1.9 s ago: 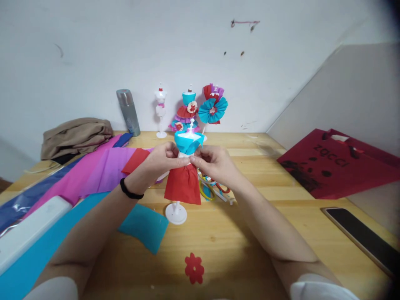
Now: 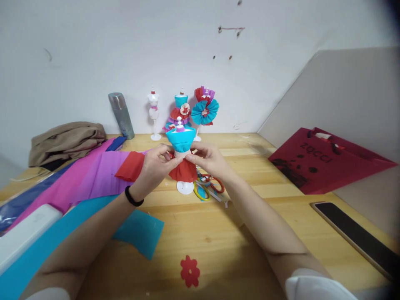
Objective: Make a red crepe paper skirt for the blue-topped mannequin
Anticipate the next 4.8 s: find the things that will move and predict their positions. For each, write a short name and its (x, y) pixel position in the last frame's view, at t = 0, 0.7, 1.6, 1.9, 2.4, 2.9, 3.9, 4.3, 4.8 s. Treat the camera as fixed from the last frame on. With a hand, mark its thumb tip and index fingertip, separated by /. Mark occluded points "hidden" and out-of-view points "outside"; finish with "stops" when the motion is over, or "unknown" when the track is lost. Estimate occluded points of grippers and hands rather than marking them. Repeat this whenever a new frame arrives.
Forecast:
mannequin with blue top and red skirt: (182, 162) (179, 161) (177, 161) (176, 160) (175, 159) (168, 158) (171, 162) stops
left hand: (183, 157)/(177, 158) (181, 157)/(177, 154) (185, 153)/(180, 151) (179, 152)/(178, 149) (179, 153)/(177, 152) (170, 151)/(169, 155) (172, 155)/(175, 156) stops
right hand: (183, 157)/(180, 155) (179, 154)/(176, 156) (177, 157)/(178, 146) (180, 156)/(180, 145) (177, 157)/(178, 144) (178, 161)/(172, 154) (180, 156)/(179, 159) stops

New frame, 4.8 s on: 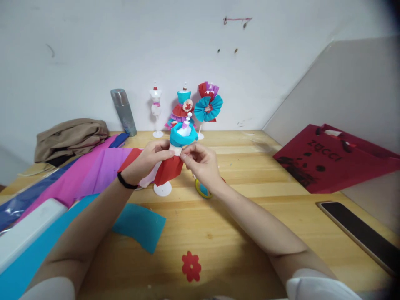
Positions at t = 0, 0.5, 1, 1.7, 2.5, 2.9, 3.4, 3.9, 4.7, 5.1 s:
left hand: (177, 153)/(178, 154) (178, 154)/(180, 154) (176, 152)/(175, 154) (180, 159)/(182, 150) (182, 160)/(182, 150) (183, 161)/(181, 150) (181, 160)/(182, 149) (178, 160)/(181, 151) (185, 158)/(179, 159) (180, 153)/(183, 153)

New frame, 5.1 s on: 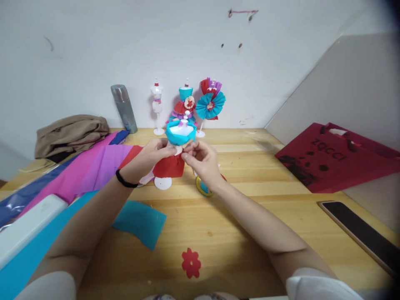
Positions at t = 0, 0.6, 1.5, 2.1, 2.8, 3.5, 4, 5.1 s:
mannequin with blue top and red skirt: (174, 156) (171, 154) (167, 147) (164, 146) (162, 143) (165, 145) (169, 146) (174, 149)
red and yellow handled scissors: (203, 186) (203, 186) (203, 186) (206, 176) (209, 174) (213, 149) (193, 175) (195, 171)
left hand: (181, 151)/(184, 151) (178, 158)/(179, 149) (175, 146)/(175, 143) (173, 145)/(173, 142) (172, 143)/(170, 140) (176, 146)/(176, 142) (181, 149)/(178, 143) (184, 156)/(186, 145)
right hand: (181, 154)/(185, 155) (182, 156)/(177, 151) (197, 145)/(196, 149) (218, 176)/(220, 181) (214, 170)/(212, 168) (216, 170)/(213, 154) (207, 172)/(181, 189) (206, 164)/(183, 186)

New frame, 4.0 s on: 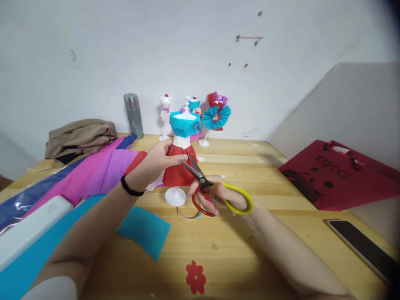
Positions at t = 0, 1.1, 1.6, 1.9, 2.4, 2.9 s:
mannequin with blue top and red skirt: (180, 154) (185, 157) stops
left hand: (192, 158)/(188, 151) (195, 165)/(196, 154) (196, 167)/(196, 154) (198, 168)/(195, 158) (199, 171)/(195, 157) (195, 171)/(196, 155)
right hand: (218, 182)/(191, 197) (217, 174)/(193, 195) (219, 175)/(197, 197) (219, 176)/(195, 196) (217, 177)/(196, 196) (218, 191)/(195, 204)

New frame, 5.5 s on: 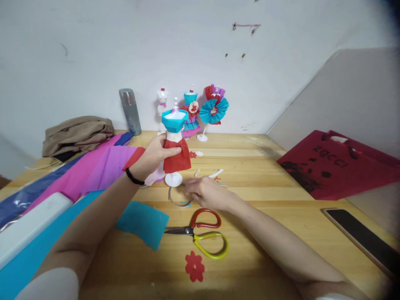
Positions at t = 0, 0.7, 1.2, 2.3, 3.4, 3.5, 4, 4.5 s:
mannequin with blue top and red skirt: (175, 146) (180, 147) (186, 148) (191, 153) (195, 144) (195, 141) (185, 132) (183, 135)
left hand: (185, 150)/(182, 142) (187, 153)/(188, 139) (186, 149)/(185, 131) (188, 161)/(190, 145) (193, 182)/(191, 180) (193, 179)/(191, 178) (187, 164)/(184, 166) (187, 164)/(183, 167)
right hand: (194, 193)/(188, 200) (178, 153)/(180, 137) (190, 148)/(188, 136) (187, 156)/(187, 145) (192, 151)/(191, 147) (191, 152)/(189, 149) (188, 167)/(197, 172) (194, 194)/(206, 193)

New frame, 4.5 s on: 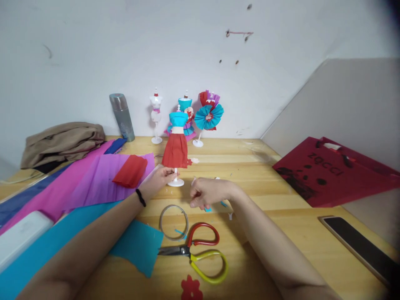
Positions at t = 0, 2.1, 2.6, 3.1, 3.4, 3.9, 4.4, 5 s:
mannequin with blue top and red skirt: (177, 143) (186, 164) stops
pale pink paper piece: (150, 176) (150, 176) (150, 185) (152, 188) (151, 190) (155, 199) (144, 214) (174, 287)
right hand: (190, 208)/(202, 207) (177, 187)/(172, 168) (179, 188)/(173, 171) (183, 191)/(184, 183) (188, 186)/(187, 183) (197, 171)/(198, 167) (201, 157)/(213, 173) (180, 227)/(191, 223)

